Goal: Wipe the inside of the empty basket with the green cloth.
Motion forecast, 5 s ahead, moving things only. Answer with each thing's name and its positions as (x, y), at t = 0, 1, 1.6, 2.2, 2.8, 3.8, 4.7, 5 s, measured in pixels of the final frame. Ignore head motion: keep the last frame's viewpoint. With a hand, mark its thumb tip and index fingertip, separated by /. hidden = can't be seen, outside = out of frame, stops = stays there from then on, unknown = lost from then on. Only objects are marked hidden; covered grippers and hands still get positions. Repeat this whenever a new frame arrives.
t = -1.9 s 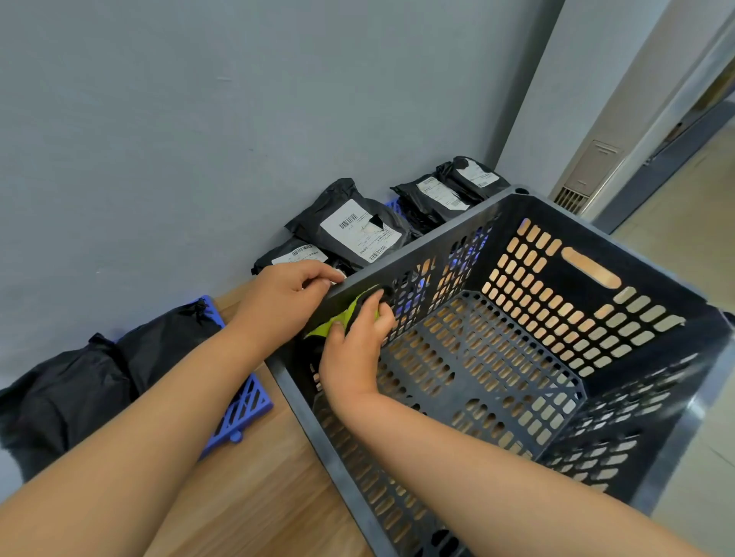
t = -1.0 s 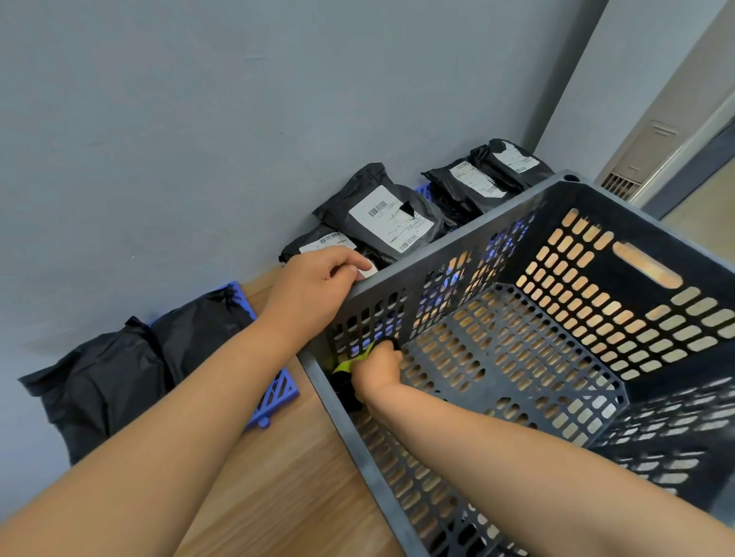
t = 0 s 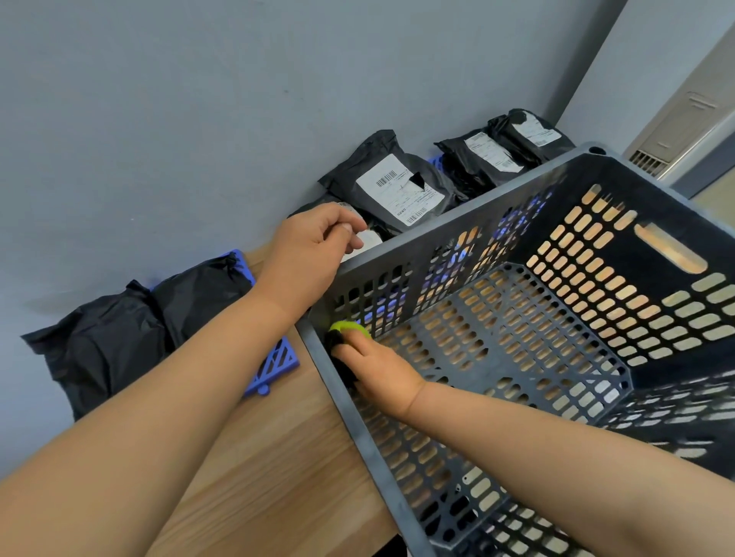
green cloth with black trim: (343, 339) (360, 361) (376, 394) (428, 483) (394, 411) (444, 447) (426, 385) (411, 327)
left hand: (341, 224)/(365, 227) (346, 231)/(351, 223) (372, 244)/(340, 266) (374, 246)/(329, 251) (370, 251)/(331, 255) (411, 251)/(412, 205) (424, 257)/(441, 209) (420, 260)/(441, 208)
right hand: (354, 372)/(331, 348) (385, 393)/(356, 379) (395, 405)/(359, 411) (454, 497)/(428, 525) (437, 422)/(406, 440) (476, 458)/(447, 479) (442, 390)/(425, 405) (435, 335)/(405, 337)

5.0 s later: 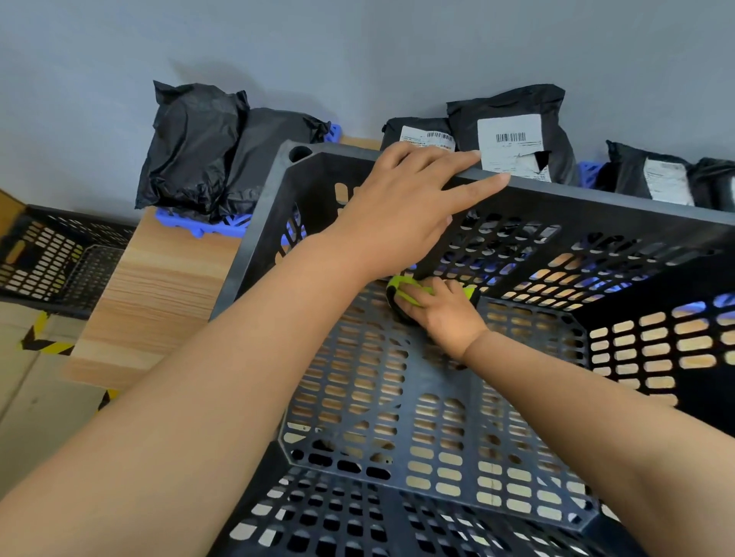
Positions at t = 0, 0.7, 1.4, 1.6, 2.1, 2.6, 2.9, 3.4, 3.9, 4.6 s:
green cloth with black trim: (413, 291) (400, 420) (441, 303) (446, 296) (425, 391) (437, 444) (440, 393) (482, 319) (470, 430) (487, 399)
left hand: (439, 206)/(501, 164) (438, 199)/(501, 160) (441, 199)/(503, 157) (438, 199)/(503, 157) (449, 201)/(508, 155) (497, 224)/(551, 157) (484, 227)/(546, 161) (486, 228)/(546, 162) (491, 225)/(554, 158) (494, 224)/(558, 156)
right hand: (430, 316)/(400, 294) (420, 459)/(378, 442) (467, 338)/(429, 314) (469, 335)/(432, 303) (446, 416)/(399, 398) (461, 479)/(431, 478) (464, 405)/(432, 400) (502, 344)/(462, 308) (507, 459)/(451, 432) (527, 435)/(485, 416)

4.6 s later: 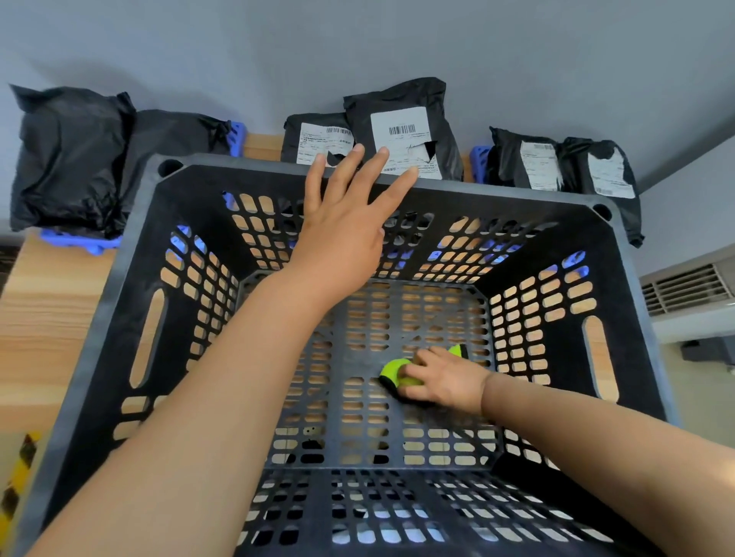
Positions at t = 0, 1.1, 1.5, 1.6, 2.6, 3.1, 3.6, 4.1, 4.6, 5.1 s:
green cloth with black trim: (403, 372) (416, 367) (428, 435) (427, 424) (441, 298) (440, 357) (450, 292) (472, 345) (447, 364) (418, 387)
right hand: (439, 397)/(401, 388) (441, 390)/(409, 371) (463, 455)/(423, 449) (462, 435)/(427, 432) (452, 332)/(432, 295) (463, 391)/(440, 360) (454, 317)/(446, 282) (473, 360)/(470, 346) (471, 442)/(463, 429) (427, 387)/(419, 362)

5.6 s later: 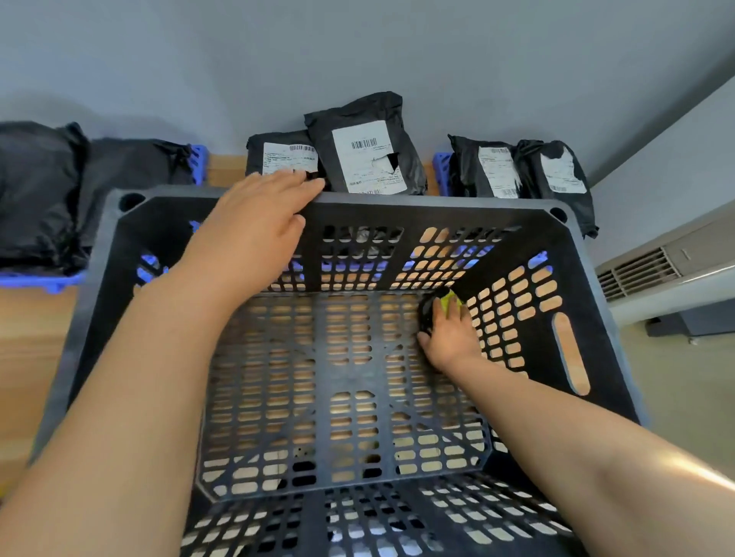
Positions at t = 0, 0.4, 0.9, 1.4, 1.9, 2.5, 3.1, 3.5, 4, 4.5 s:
green cloth with black trim: (442, 306) (442, 309) (351, 330) (253, 336) (312, 333) (447, 330) (368, 342) (260, 375) (312, 369) (434, 348)
left hand: (299, 204)/(320, 158) (202, 205)/(231, 160) (202, 200)/(229, 160) (201, 200)/(224, 159) (198, 201)/(224, 155) (199, 201)/(225, 154) (204, 198)/(225, 153) (207, 195)/(227, 152) (207, 200)/(225, 155) (206, 202)/(226, 158)
right hand: (419, 330)/(439, 296) (430, 321)/(430, 292) (329, 323)/(328, 292) (222, 349)/(217, 305) (289, 346)/(269, 310) (432, 347)/(429, 303) (360, 365)/(350, 320) (244, 397)/(217, 353) (312, 391)/(271, 359) (443, 386)/(419, 337)

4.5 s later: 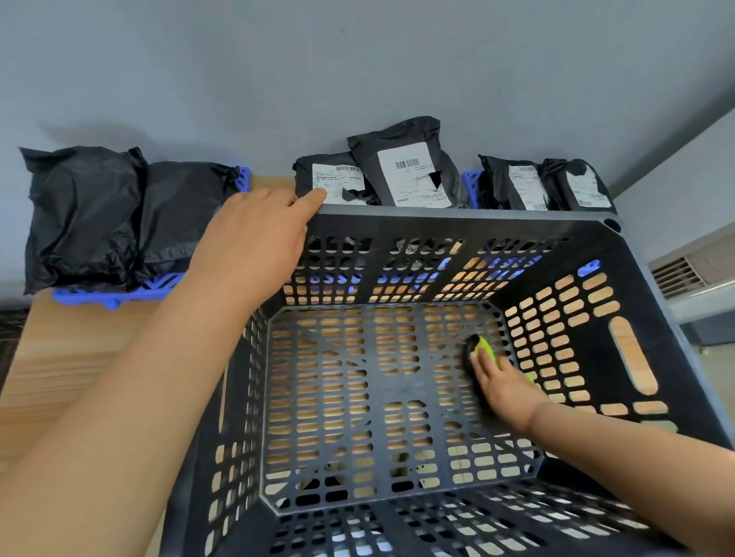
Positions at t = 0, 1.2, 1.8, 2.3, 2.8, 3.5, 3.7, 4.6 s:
green cloth with black trim: (486, 356) (349, 379) (290, 411) (401, 393) (510, 382) (311, 430) (300, 435) (520, 430)
right hand: (497, 393)/(471, 346) (359, 422)/(331, 374) (294, 463)/(264, 427) (421, 417)/(389, 402) (512, 411)/(486, 384) (303, 465)/(286, 456) (293, 494)/(270, 454) (538, 457)/(497, 441)

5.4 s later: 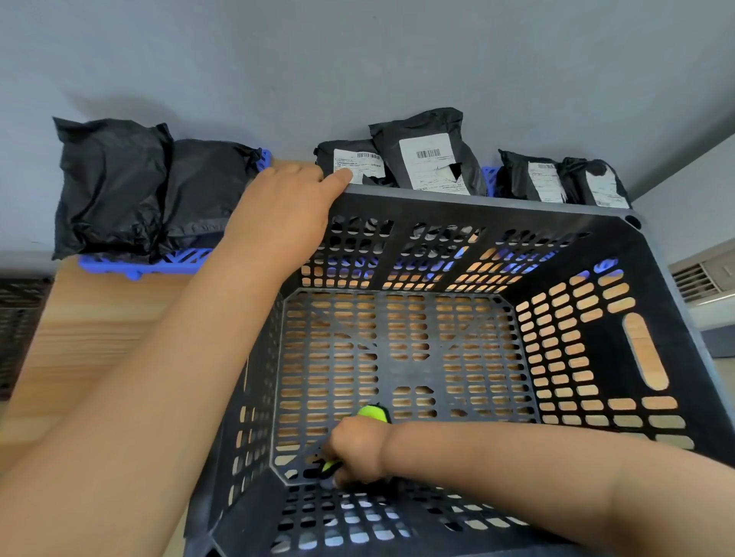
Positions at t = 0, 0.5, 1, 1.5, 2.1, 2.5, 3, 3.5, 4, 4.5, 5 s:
green cloth with black trim: (365, 425) (325, 429) (307, 356) (299, 314) (313, 350) (346, 369) (355, 402) (379, 399) (468, 330) (488, 305) (452, 358)
left hand: (315, 192)/(343, 153) (312, 196)/(343, 155) (310, 196)/(343, 154) (311, 193)/(341, 153) (312, 197)/(342, 157) (310, 196)/(342, 156) (308, 198)/(343, 155) (312, 206)/(343, 158) (459, 288)/(428, 229) (506, 235)/(486, 254) (418, 266)/(431, 270)
right hand: (334, 476)/(344, 455) (279, 467)/(279, 447) (301, 397)/(277, 388) (286, 344)/(299, 300) (308, 333)/(285, 314) (306, 396)/(279, 388) (314, 454)/(278, 460) (383, 373)/(346, 340) (490, 327)/(469, 280) (523, 305)/(515, 270) (464, 296)/(406, 335)

